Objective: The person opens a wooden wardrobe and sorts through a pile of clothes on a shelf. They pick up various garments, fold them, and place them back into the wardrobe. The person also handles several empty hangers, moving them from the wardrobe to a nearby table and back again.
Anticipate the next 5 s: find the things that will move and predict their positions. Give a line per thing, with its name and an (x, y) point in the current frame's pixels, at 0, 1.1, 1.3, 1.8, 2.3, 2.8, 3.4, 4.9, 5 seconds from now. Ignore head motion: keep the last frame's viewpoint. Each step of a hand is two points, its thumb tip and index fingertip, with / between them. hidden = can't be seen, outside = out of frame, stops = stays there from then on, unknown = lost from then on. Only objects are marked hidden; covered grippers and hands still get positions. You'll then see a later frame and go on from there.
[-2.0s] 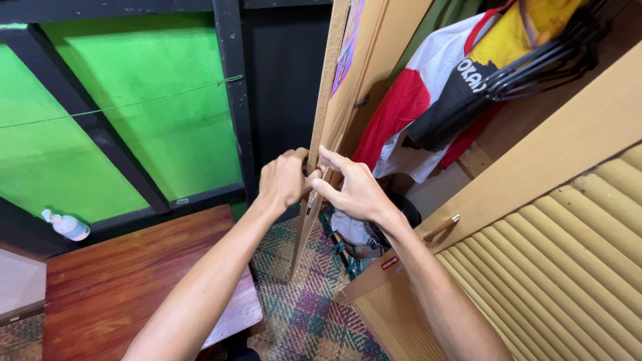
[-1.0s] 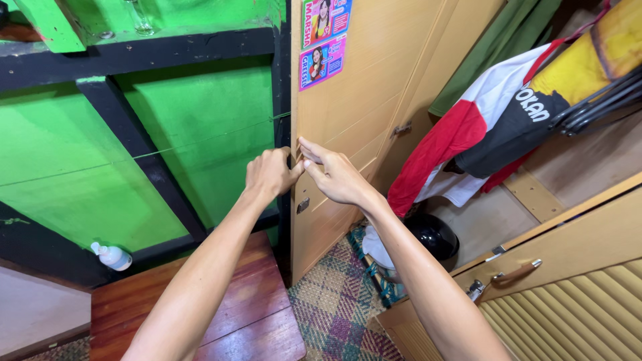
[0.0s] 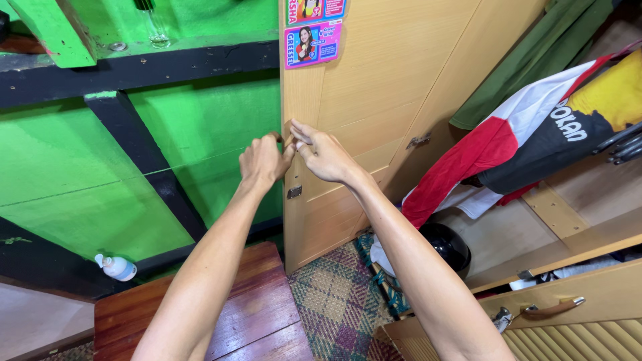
wooden wardrobe door with stickers: (356, 112) (356, 120) (355, 130) stops
louvered wooden wardrobe door: (577, 331) (577, 331) (577, 331) (577, 331) (577, 331) (577, 331) (577, 331) outside outside
left hand: (294, 147)/(279, 140) (297, 172)/(290, 149) (298, 178)/(289, 154) (312, 202)/(310, 177) (374, 224)/(377, 200) (443, 241)/(452, 217) (545, 290)/(555, 266) (571, 359)/(559, 347) outside/(556, 359)
right hand: (302, 147)/(294, 119) (297, 157)/(293, 125) (308, 177)/(303, 144) (353, 213)/(349, 184) (410, 239)/(409, 211) (479, 268)/(480, 240) (571, 337)/(578, 308) outside outside

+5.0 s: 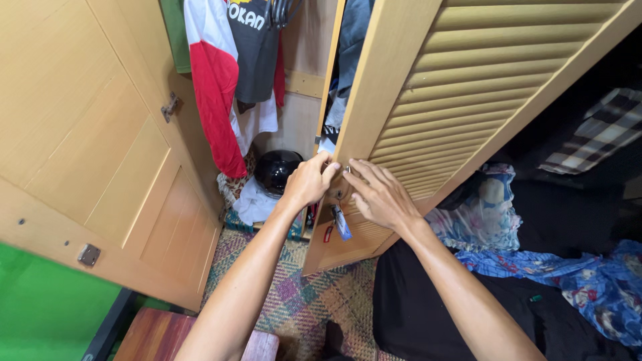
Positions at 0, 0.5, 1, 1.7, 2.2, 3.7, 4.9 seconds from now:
louvered wooden wardrobe door: (441, 110) (436, 154) (478, 189) (538, 215) (598, 251) (610, 260) (540, 235)
left hand: (337, 164)/(332, 163) (341, 172)/(357, 193) (361, 189)/(386, 215) (409, 234)/(400, 239) (432, 233)/(426, 227) (421, 223)/(416, 206) (323, 205)/(320, 188)
right hand: (356, 196)/(348, 172) (359, 234)/(356, 222) (382, 234)/(393, 228) (444, 257)/(458, 239) (503, 282)/(514, 260) (518, 298)/(547, 286) (383, 220)/(392, 199)

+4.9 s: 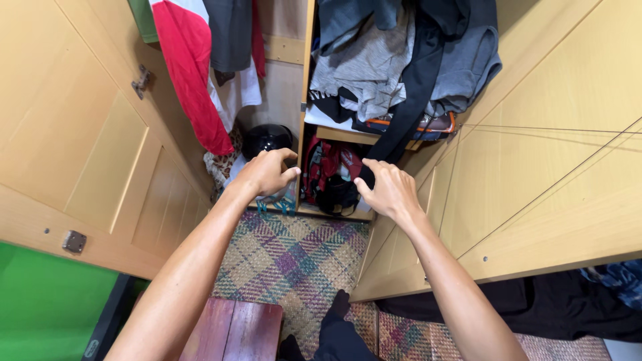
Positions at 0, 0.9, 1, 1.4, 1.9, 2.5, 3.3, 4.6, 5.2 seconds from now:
blue-gray sweatshirt: (353, 18) (353, 18) (353, 18) (353, 18) (353, 18) (353, 18) outside (314, 33) (307, 29)
left hand: (297, 172)/(294, 156) (298, 119)/(295, 108) (306, 112)/(303, 100) (329, 84)/(326, 76) (356, 76)/(354, 67) outside outside (285, 77)/(277, 64) (256, 85)/(253, 67)
right hand: (358, 181)/(367, 161) (329, 96)/(337, 84) (329, 88)/(336, 80) (349, 74)/(353, 76) (374, 73)/(378, 72) (404, 9)/(410, 7) outside outside (280, 48)/(285, 45)

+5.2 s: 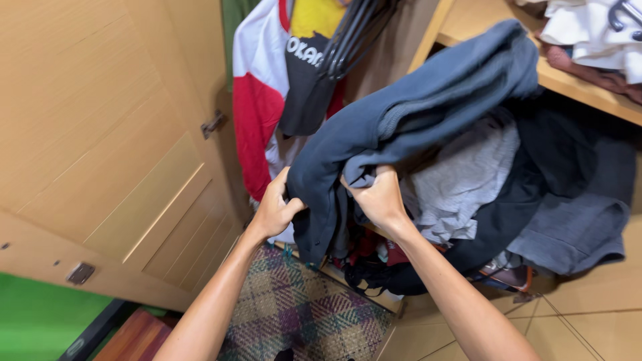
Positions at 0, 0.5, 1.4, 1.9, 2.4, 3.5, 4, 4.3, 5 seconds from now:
blue-gray sweatshirt: (386, 125) (290, 184) (268, 226) (264, 252) (264, 293) stops
left hand: (304, 201)/(308, 178) (256, 186)/(254, 178) (246, 198)/(237, 199) (236, 236)/(226, 236) (232, 245)/(223, 237) (244, 218)/(240, 203) (293, 201)/(293, 185) (353, 195)/(356, 177) (457, 184)/(427, 146)
right hand: (342, 176)/(350, 174) (300, 188)/(306, 185) (258, 227)/(265, 215) (268, 249)/(272, 241) (266, 246)/(268, 235) (274, 212)/(270, 194) (329, 205)/(326, 183) (386, 199)/(386, 179) (482, 223)/(491, 206)

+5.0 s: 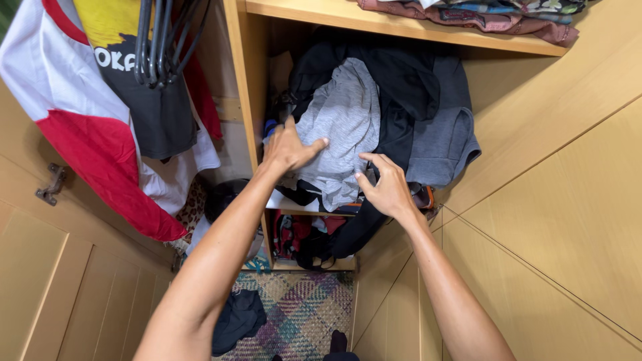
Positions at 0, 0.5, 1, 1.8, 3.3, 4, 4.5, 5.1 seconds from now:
light gray T-shirt: (339, 130) (365, 115) (364, 122) (368, 141) (375, 160) (375, 160) (375, 160) hidden
black garment with white logo: (401, 90) (401, 90) (401, 90) (385, 78) (359, 121) (379, 167) (381, 172) (380, 173)
black plastic hanger: hidden (315, 125) (315, 125) (315, 125) (315, 125) (315, 125) (337, 103) (315, 99)
left hand: (326, 144)/(286, 115) (366, 162)/(357, 144) (362, 169)/(351, 149) (355, 92)/(309, 62) (351, 184)/(353, 156) (328, 172)/(317, 144) (314, 175)/(313, 168) (287, 179)/(280, 165)
right hand: (358, 174)/(361, 154) (370, 140)/(369, 125) (358, 129)/(345, 136) (376, 160)/(373, 139) (362, 132)/(389, 81) (397, 172)/(415, 146) (401, 176)/(421, 150) (399, 178)/(422, 151)

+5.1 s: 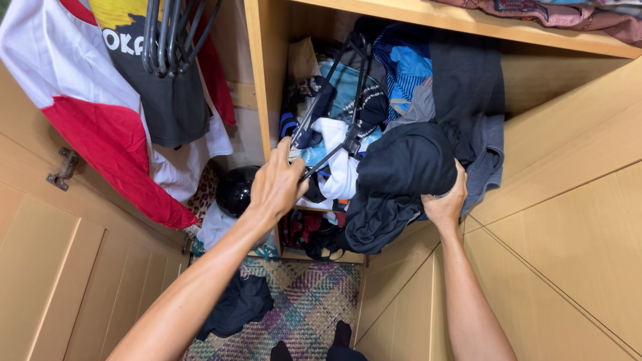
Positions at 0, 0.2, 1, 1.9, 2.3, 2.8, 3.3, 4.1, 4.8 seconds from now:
black garment with white logo: (401, 175) (401, 177) (400, 179) (408, 185) (406, 182) (408, 183) (408, 185) (391, 185) (359, 217)
black plastic hanger: (339, 110) (340, 113) (322, 124) (303, 118) (290, 125) (295, 136) (263, 143) (152, 230) outside
left hand: (303, 183)/(296, 168) (306, 188)/(300, 175) (307, 192)/(295, 185) (296, 186)/(297, 184) (284, 199)/(289, 193) (297, 189)/(304, 186) (270, 201)/(271, 188) (229, 250)/(232, 238) outside
right hand: (423, 184)/(451, 157) (422, 185)/(450, 158) (419, 191)/(445, 157) (383, 170)/(386, 134) (386, 166)/(384, 132) (387, 170)/(385, 139) (386, 173)/(386, 140) (342, 167)/(348, 140) (190, 238)/(176, 235)

